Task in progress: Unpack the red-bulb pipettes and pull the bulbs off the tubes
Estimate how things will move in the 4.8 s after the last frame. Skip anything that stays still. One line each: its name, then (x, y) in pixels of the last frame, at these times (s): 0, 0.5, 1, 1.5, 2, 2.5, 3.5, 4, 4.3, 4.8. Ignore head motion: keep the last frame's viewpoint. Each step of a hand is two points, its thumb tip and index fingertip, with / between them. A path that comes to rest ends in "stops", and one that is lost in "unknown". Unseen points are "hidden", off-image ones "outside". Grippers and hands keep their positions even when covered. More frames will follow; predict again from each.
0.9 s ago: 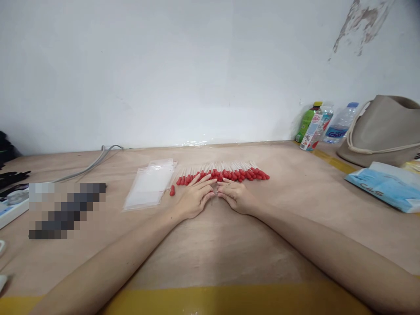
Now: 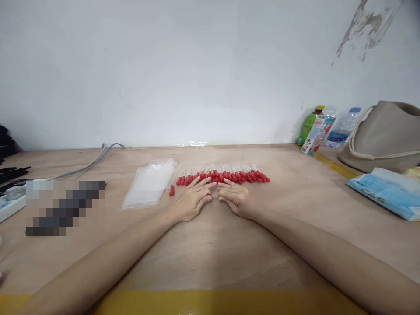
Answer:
red rubber bulb: (209, 197) (197, 187) (174, 181) hidden hidden hidden (178, 190) stops
clear pipette tube: (218, 197) (222, 189) (219, 190) (216, 196) (215, 197) (215, 197) hidden hidden hidden hidden
red rubber bulb: (178, 181) (179, 181) (179, 181) (180, 181) (185, 175) (211, 192) (214, 196) (215, 197) stops
clear pipette tube: hidden hidden hidden hidden (192, 167) (223, 192) (221, 196) stops
left hand: (212, 197)/(214, 199) (195, 187)/(197, 189) (181, 183)/(178, 180) (190, 181)/(183, 181) (186, 176)/(183, 178) (208, 193)/(207, 191) (216, 196)/(221, 193) (216, 197)/(220, 195) (215, 198)/(220, 196) (214, 199)/(218, 199)
right hand: (222, 199)/(215, 198) (228, 191)/(222, 188) (223, 192)/(219, 193) (212, 209)/(209, 193) (212, 206)/(211, 183) (223, 196)/(218, 185) (222, 197)/(213, 195) (223, 199)/(216, 199) stops

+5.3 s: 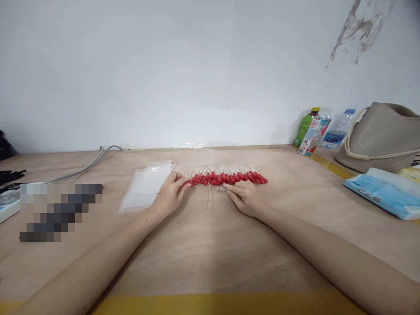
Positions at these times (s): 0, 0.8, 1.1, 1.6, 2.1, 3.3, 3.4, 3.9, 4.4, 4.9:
red rubber bulb: (188, 185) (175, 191) (175, 191) (175, 191) (175, 191) (175, 191) (175, 191) (175, 191) hidden hidden
clear pipette tube: (224, 190) (217, 197) (216, 198) (216, 198) hidden hidden hidden hidden hidden hidden
red rubber bulb: hidden hidden (177, 182) (175, 172) (211, 193) (212, 199) (211, 199) (211, 199) (204, 192) (172, 172)
clear pipette tube: hidden hidden hidden (179, 160) (223, 194) (219, 199) (219, 199) (219, 199) (222, 197) (224, 189)
left hand: (187, 184)/(190, 182) (179, 179)/(173, 183) (178, 181)/(173, 185) (175, 173)/(173, 177) (208, 196)/(208, 195) (213, 200)/(216, 201) (213, 200)/(217, 200) (211, 200)/(216, 202) (205, 196)/(211, 197) (175, 174)/(177, 173)
right hand: (230, 192)/(224, 187) (215, 203)/(214, 197) (211, 208)/(213, 196) (223, 193)/(222, 183) (222, 196)/(218, 189) (220, 201)/(215, 200) (220, 201)/(214, 200) (224, 201)/(215, 200) (230, 198)/(221, 196) (231, 193)/(225, 190)

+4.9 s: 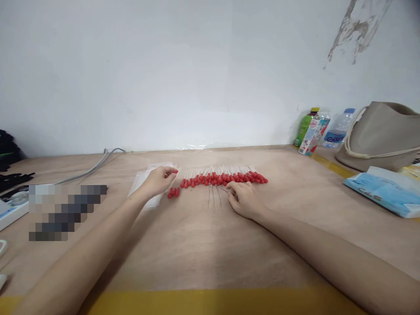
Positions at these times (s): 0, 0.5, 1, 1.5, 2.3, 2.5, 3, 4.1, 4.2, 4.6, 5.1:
red rubber bulb: (174, 173) (174, 190) hidden hidden hidden hidden hidden hidden hidden hidden hidden
clear pipette tube: (224, 189) (219, 196) (219, 197) hidden hidden hidden hidden hidden hidden hidden hidden
red rubber bulb: (182, 184) (182, 184) (183, 182) (188, 166) (211, 196) (213, 197) (213, 199) (174, 176) (169, 179) (173, 191) hidden
clear pipette tube: hidden hidden hidden (194, 155) (220, 196) (219, 197) (220, 199) (226, 188) (226, 188) (224, 193) (218, 197)
left hand: (177, 175)/(178, 174) (183, 181)/(177, 183) (187, 182)/(182, 190) (188, 168)/(186, 170) (214, 199)/(215, 191) (215, 199)/(218, 194) (214, 201)/(216, 201) (179, 177)/(180, 180) (175, 180)/(173, 183) (180, 180)/(174, 181) (188, 181)/(184, 190)
right hand: (232, 193)/(226, 190) (218, 203)/(220, 197) (216, 210)/(217, 198) (216, 205)/(215, 188) (221, 198)/(217, 195) (220, 198)/(215, 193) (222, 201)/(217, 202) (232, 190)/(227, 187) (232, 191)/(227, 187) (229, 194)/(226, 193) (217, 207)/(218, 197)

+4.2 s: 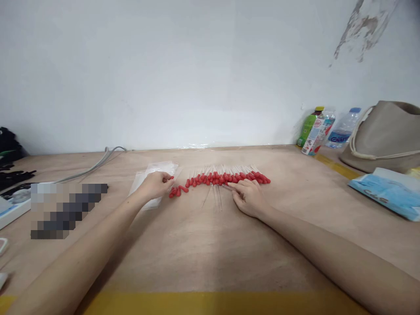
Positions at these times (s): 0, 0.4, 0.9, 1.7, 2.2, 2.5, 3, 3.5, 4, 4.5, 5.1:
red rubber bulb: (171, 179) (174, 191) hidden hidden hidden hidden hidden hidden hidden hidden hidden
clear pipette tube: (228, 188) (226, 193) (220, 198) hidden hidden hidden hidden hidden hidden hidden hidden
red rubber bulb: hidden (187, 184) (187, 183) (213, 189) (215, 197) (217, 197) (216, 200) (215, 201) (190, 173) (168, 178) hidden
clear pipette tube: hidden hidden hidden (226, 190) (223, 197) (223, 197) (224, 200) (226, 202) (228, 189) (225, 194) (222, 198)
left hand: (176, 180)/(174, 182) (181, 179)/(176, 180) (189, 181)/(186, 189) (211, 190)/(210, 191) (218, 199)/(220, 192) (218, 197)/(222, 192) (217, 200)/(222, 195) (216, 201)/(221, 197) (189, 175)/(191, 174) (176, 181)/(172, 179) (194, 177)/(187, 185)
right hand: (234, 191)/(229, 187) (231, 194)/(227, 193) (218, 208)/(220, 197) (227, 193)/(232, 171) (224, 198)/(219, 193) (224, 199)/(216, 193) (226, 201)/(219, 200) (229, 201)/(222, 201) (235, 191)/(230, 188) (230, 195)/(226, 194) (218, 205)/(221, 193)

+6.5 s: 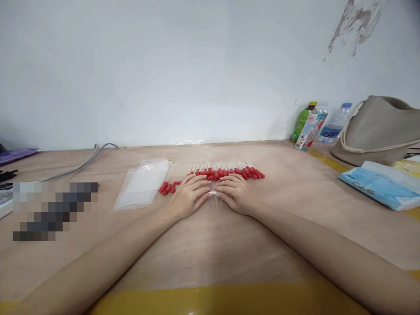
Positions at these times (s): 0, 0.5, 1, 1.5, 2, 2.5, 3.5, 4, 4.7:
red rubber bulb: (208, 193) (209, 196) (187, 183) (163, 174) hidden hidden hidden hidden hidden
clear pipette tube: (217, 192) (217, 196) (227, 186) (226, 183) (219, 193) (217, 195) hidden hidden hidden
red rubber bulb: hidden hidden hidden (188, 177) (188, 177) (187, 177) (204, 194) (209, 196) (208, 198)
left hand: (210, 194)/(212, 191) (209, 197)/(212, 196) (189, 184)/(192, 184) (172, 174)/(167, 173) (183, 174)/(178, 177) (188, 177)/(183, 184) (205, 196)/(208, 189) (210, 197)/(213, 193) (209, 199)/(211, 199)
right hand: (217, 195)/(213, 190) (218, 197)/(213, 199) (231, 188)/(225, 186) (233, 187)/(230, 186) (222, 194)/(221, 192) (217, 196)/(217, 189) (219, 194)/(215, 191) (218, 196)/(213, 198) (222, 199)/(216, 200)

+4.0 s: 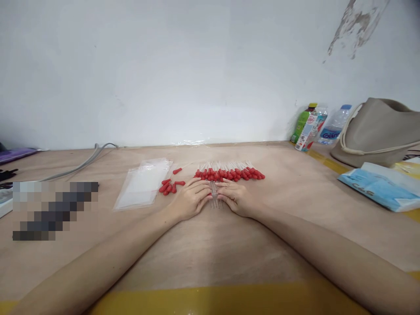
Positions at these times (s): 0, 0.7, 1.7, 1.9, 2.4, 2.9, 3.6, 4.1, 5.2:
red rubber bulb: (210, 196) (209, 198) (192, 179) (164, 170) (160, 179) (161, 183) stops
clear pipette tube: (218, 196) (218, 198) (224, 184) (227, 183) (223, 188) (221, 194) hidden hidden hidden
red-bulb pipette: (179, 171) (179, 171) (179, 171) (179, 171) (179, 171) (179, 170) (206, 190) (211, 194) (212, 199)
left hand: (211, 197)/(214, 194) (209, 199)/(212, 199) (189, 180)/(192, 179) (169, 168)/(171, 166) (164, 172)/(161, 173) (180, 171)/(174, 171) (202, 194)/(200, 192) (210, 197)/(213, 192) (209, 201)/(210, 202)
right hand: (219, 196)/(213, 198) (222, 199)/(217, 200) (232, 187)/(228, 184) (234, 189)/(229, 185) (230, 187)/(224, 188) (223, 191)/(226, 196) (219, 195)/(215, 181) (218, 197)/(213, 191) (223, 200)/(217, 200)

